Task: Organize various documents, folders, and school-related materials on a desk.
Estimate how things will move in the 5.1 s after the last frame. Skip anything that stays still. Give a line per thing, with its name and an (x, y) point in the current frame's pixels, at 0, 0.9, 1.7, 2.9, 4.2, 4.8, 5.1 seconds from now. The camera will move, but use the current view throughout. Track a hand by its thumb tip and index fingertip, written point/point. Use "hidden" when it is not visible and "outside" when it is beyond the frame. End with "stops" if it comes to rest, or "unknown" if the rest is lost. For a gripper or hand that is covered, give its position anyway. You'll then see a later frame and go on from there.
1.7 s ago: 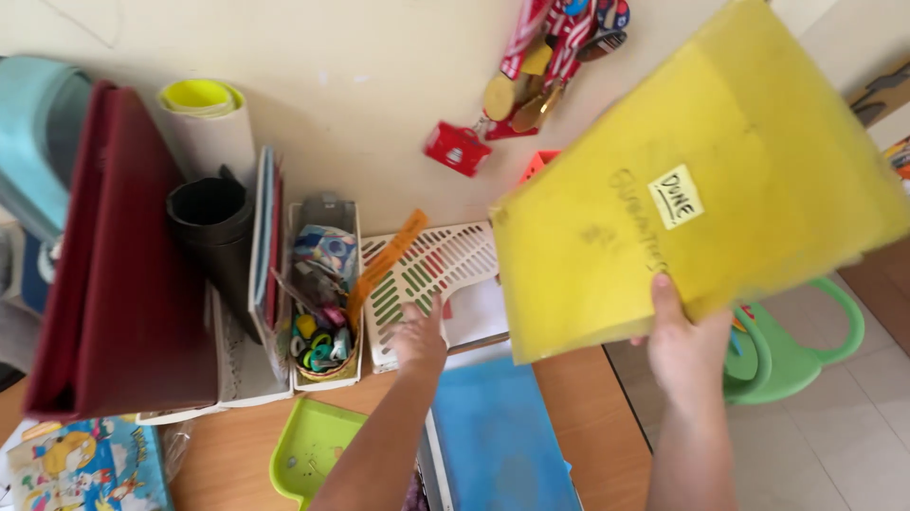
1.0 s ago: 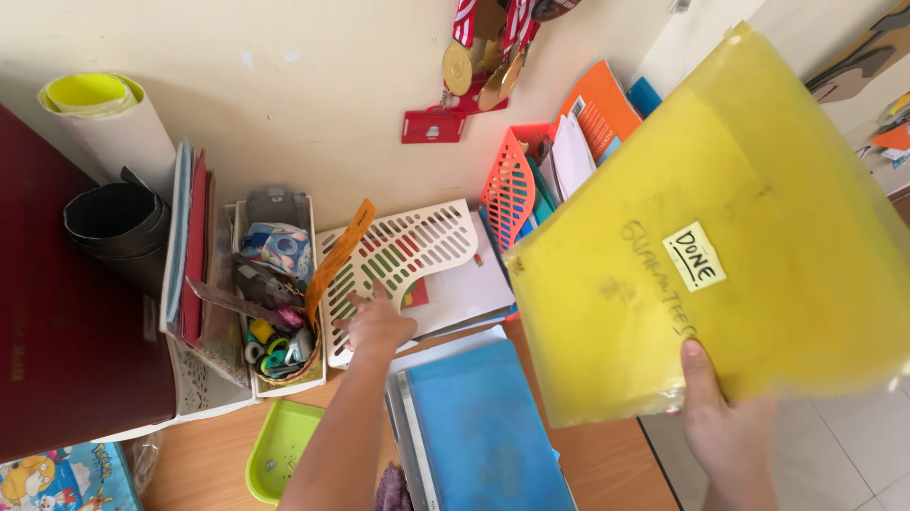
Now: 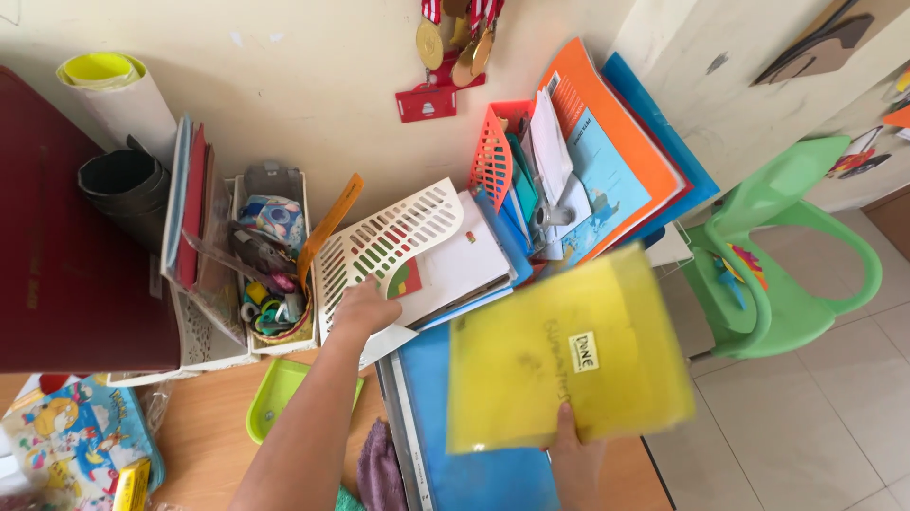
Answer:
yellow plastic folder labeled DONE: (569, 355) (489, 388) (483, 381) (494, 261) (580, 154) (375, 122) (286, 150)
white slotted file holder with papers: (405, 267) (344, 227) (314, 210) (314, 210) (313, 227) (339, 216) (376, 217)
left hand: (390, 308)/(371, 275) (358, 308)/(353, 262) (390, 315)/(387, 309) (403, 250)/(413, 230) (357, 268)/(321, 246) (378, 288)/(369, 255) (335, 245)/(348, 227)
right hand: (566, 402)/(558, 404) (400, 277)/(403, 270) (539, 340)/(561, 318) (563, 358)/(606, 263) (613, 286)/(622, 262) (410, 230)/(421, 224) (331, 255)/(351, 218)

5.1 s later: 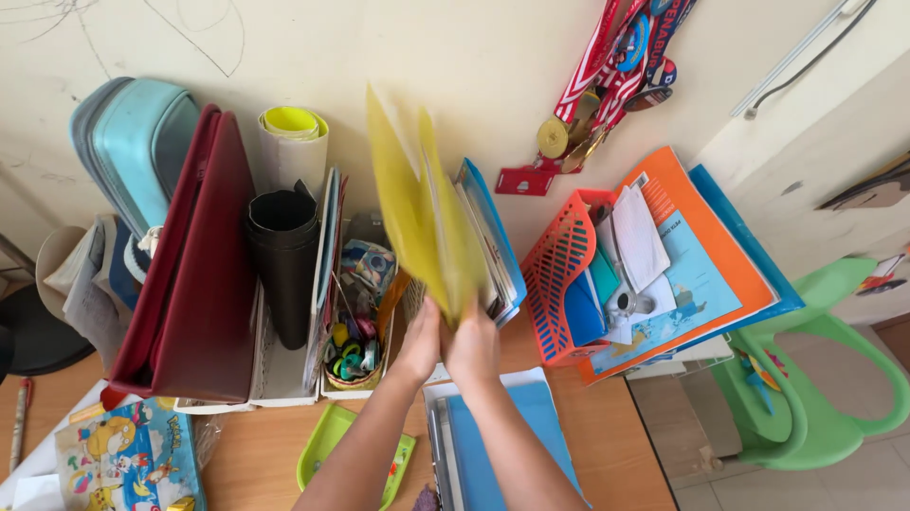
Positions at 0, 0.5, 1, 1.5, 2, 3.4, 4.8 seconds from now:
yellow plastic folder labeled DONE: (427, 213) (458, 218) (476, 220) (456, 240) (424, 266) stops
white slotted file holder with papers: (476, 277) (429, 273) (428, 282) (440, 287) stops
blue plastic folder with white spine: (519, 447) (519, 447) (519, 447) (519, 447) (519, 447) (784, 308) (498, 217)
left hand: (432, 297)/(435, 280) (457, 305)/(447, 273) (458, 301)/(448, 278) (451, 307)/(438, 284) (447, 387)/(427, 362) (526, 334)/(493, 299) (485, 326)/(460, 286)
right hand: (439, 308)/(462, 277) (469, 290)/(480, 271) (486, 282)/(498, 262) (467, 309)/(494, 266) (548, 422)/(576, 401) (700, 366)/(686, 356) (483, 290)/(483, 294)

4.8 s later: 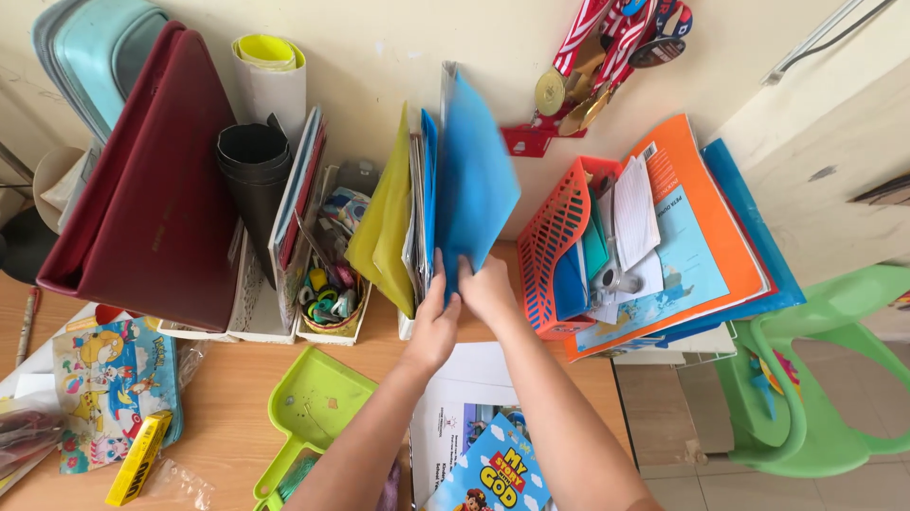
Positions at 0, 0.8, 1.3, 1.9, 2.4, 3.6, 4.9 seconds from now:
blue plastic folder with white spine: (472, 177) (444, 202) (344, 188) stops
class photo with white caption border: (462, 429) (462, 429) (462, 429) (462, 429) (494, 443) (705, 250) (573, 226)
blue My Story with God booklet: (493, 476) (493, 476) (493, 476) (498, 465) (514, 496) (464, 453) (464, 453)
left hand: (457, 294)/(437, 250) (451, 310)/(440, 255) (450, 338)/(451, 290) (436, 418)/(419, 381) (464, 415)/(434, 387) (445, 278)/(428, 232) (433, 275)/(442, 245)
right hand: (463, 257)/(465, 261) (452, 289)/(452, 282) (494, 325)/(503, 301) (534, 444)/(540, 435) (553, 461)/(542, 447) (810, 336)/(812, 296) (669, 292)/(670, 267)

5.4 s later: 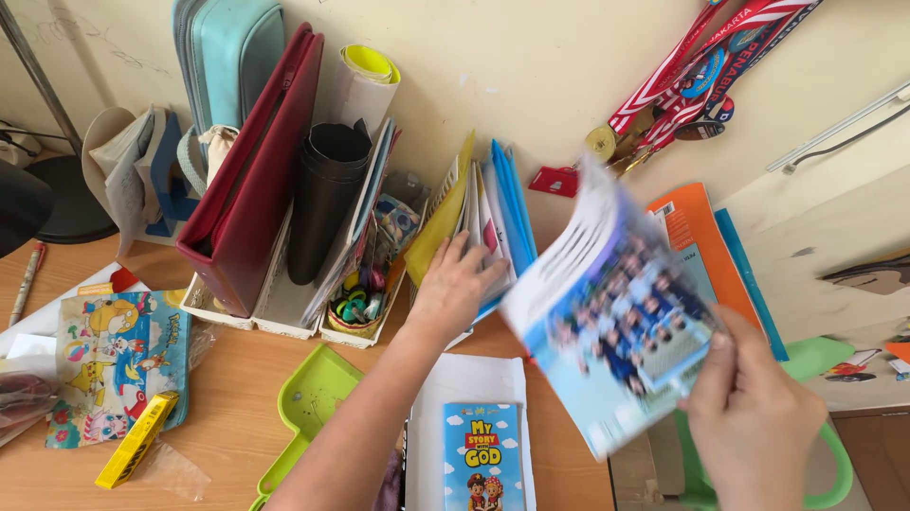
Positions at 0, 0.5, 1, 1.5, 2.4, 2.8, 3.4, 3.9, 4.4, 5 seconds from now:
blue plastic folder with white spine: (515, 213) (515, 213) (515, 213) (515, 213) (544, 227) (539, 225) (541, 220) (533, 213) (540, 216) (529, 222)
class photo with white caption border: (619, 312) (624, 349) (616, 349) (623, 359) (538, 349) (516, 344) (529, 340) (524, 338) (525, 344) (519, 386)
left hand: (479, 281)/(504, 261) (479, 276)/(502, 256) (480, 279)/(507, 238) (481, 287)/(495, 240) (452, 279)/(471, 242) (469, 278)/(501, 256) (454, 277)/(466, 258) (481, 272)/(524, 240) (469, 279)/(484, 249) (474, 288)/(498, 254)
right hand: (717, 333)/(713, 305) (722, 366)/(720, 341) (710, 368)/(708, 344) (724, 383)/(722, 364) (556, 317)/(542, 311) (557, 334)/(537, 322) (576, 325)/(534, 268) (563, 319)/(543, 259) (558, 321)/(555, 262) (550, 334)/(509, 269)

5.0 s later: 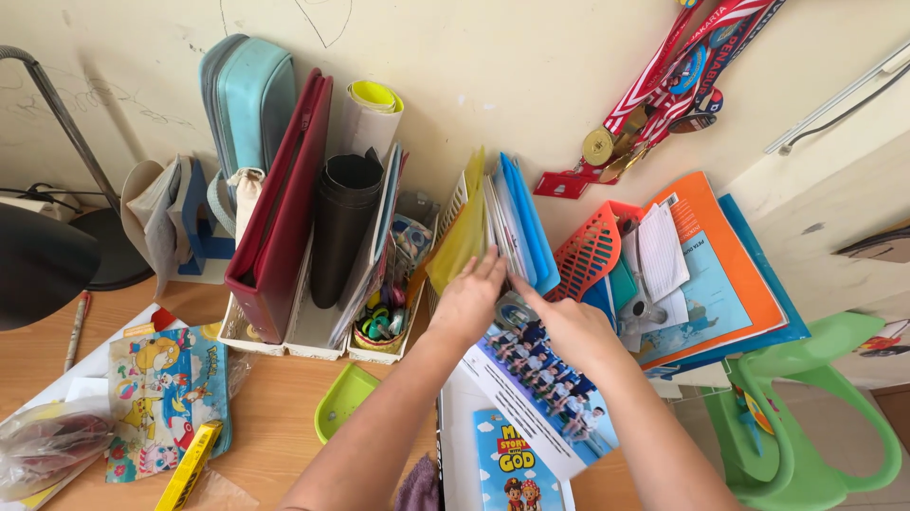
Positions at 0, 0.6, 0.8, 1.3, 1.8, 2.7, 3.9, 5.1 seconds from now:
yellow plastic folder labeled DONE: (459, 230) (445, 222) (450, 226) (441, 221) (445, 224) (455, 226) (466, 246) (466, 246)
blue plastic folder with white spine: (532, 224) (544, 219) (547, 220) (539, 243) stops
class photo with white caption border: (540, 386) (557, 362) (559, 364) (570, 381) (579, 267) (489, 249) hidden hidden
blue My Story with God booklet: (515, 466) (515, 466) (515, 466) (515, 466) (515, 466) (515, 466) (529, 469) (589, 417)
left hand: (485, 294)/(504, 258) (493, 277)/(491, 264) (495, 289)/(485, 280) (469, 285)/(462, 289) (470, 289)/(465, 293) (483, 281)/(475, 283) (496, 460)/(472, 438) (554, 407)/(546, 384)
right hand: (565, 332)/(517, 272) (584, 331)/(544, 270) (588, 334)/(547, 272) (628, 350)/(626, 330) (647, 279)/(641, 249) (489, 287)/(496, 281) (549, 478)/(567, 452) (593, 415)/(584, 399)

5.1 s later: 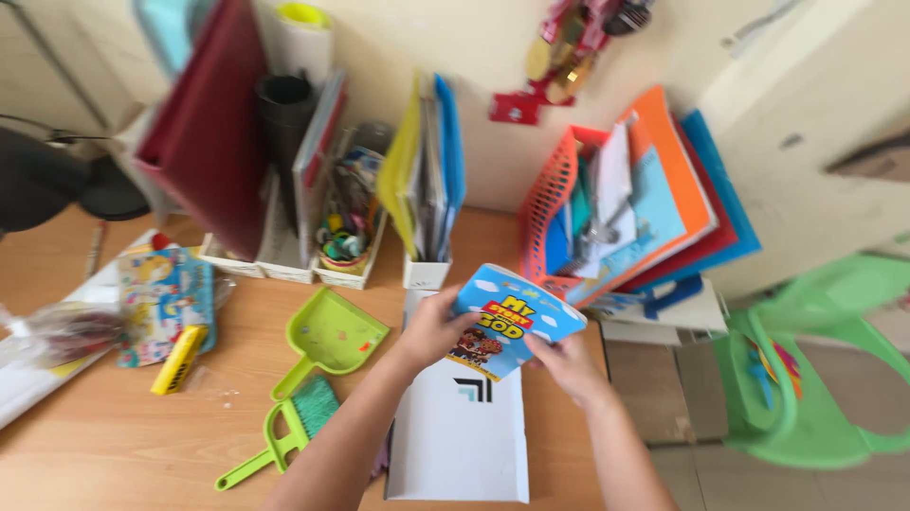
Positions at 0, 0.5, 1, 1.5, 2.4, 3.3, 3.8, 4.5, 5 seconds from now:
blue My Story with God booklet: (505, 324) (531, 284) (597, 229) (598, 201) (605, 209) stops
black-bordered photo card with white stand backing: (458, 412) (458, 412) (458, 412) (458, 412) (458, 412) (532, 353) (554, 353) (528, 275) (505, 259)
left hand: (477, 315)/(476, 297) (507, 330)/(526, 312) (507, 338)/(521, 328) (507, 317)/(519, 310) (465, 320)/(474, 308) (456, 341)/(457, 343) (469, 322)/(489, 309) (425, 266)/(446, 234) (410, 245)/(419, 220)
right hand: (531, 336)/(527, 324) (549, 315)/(541, 311) (607, 283)/(619, 254) (616, 225)/(619, 215) (549, 272)/(550, 256) (593, 380)/(593, 361) (626, 342)/(619, 329) (576, 316)/(564, 314) (597, 373)/(594, 366)

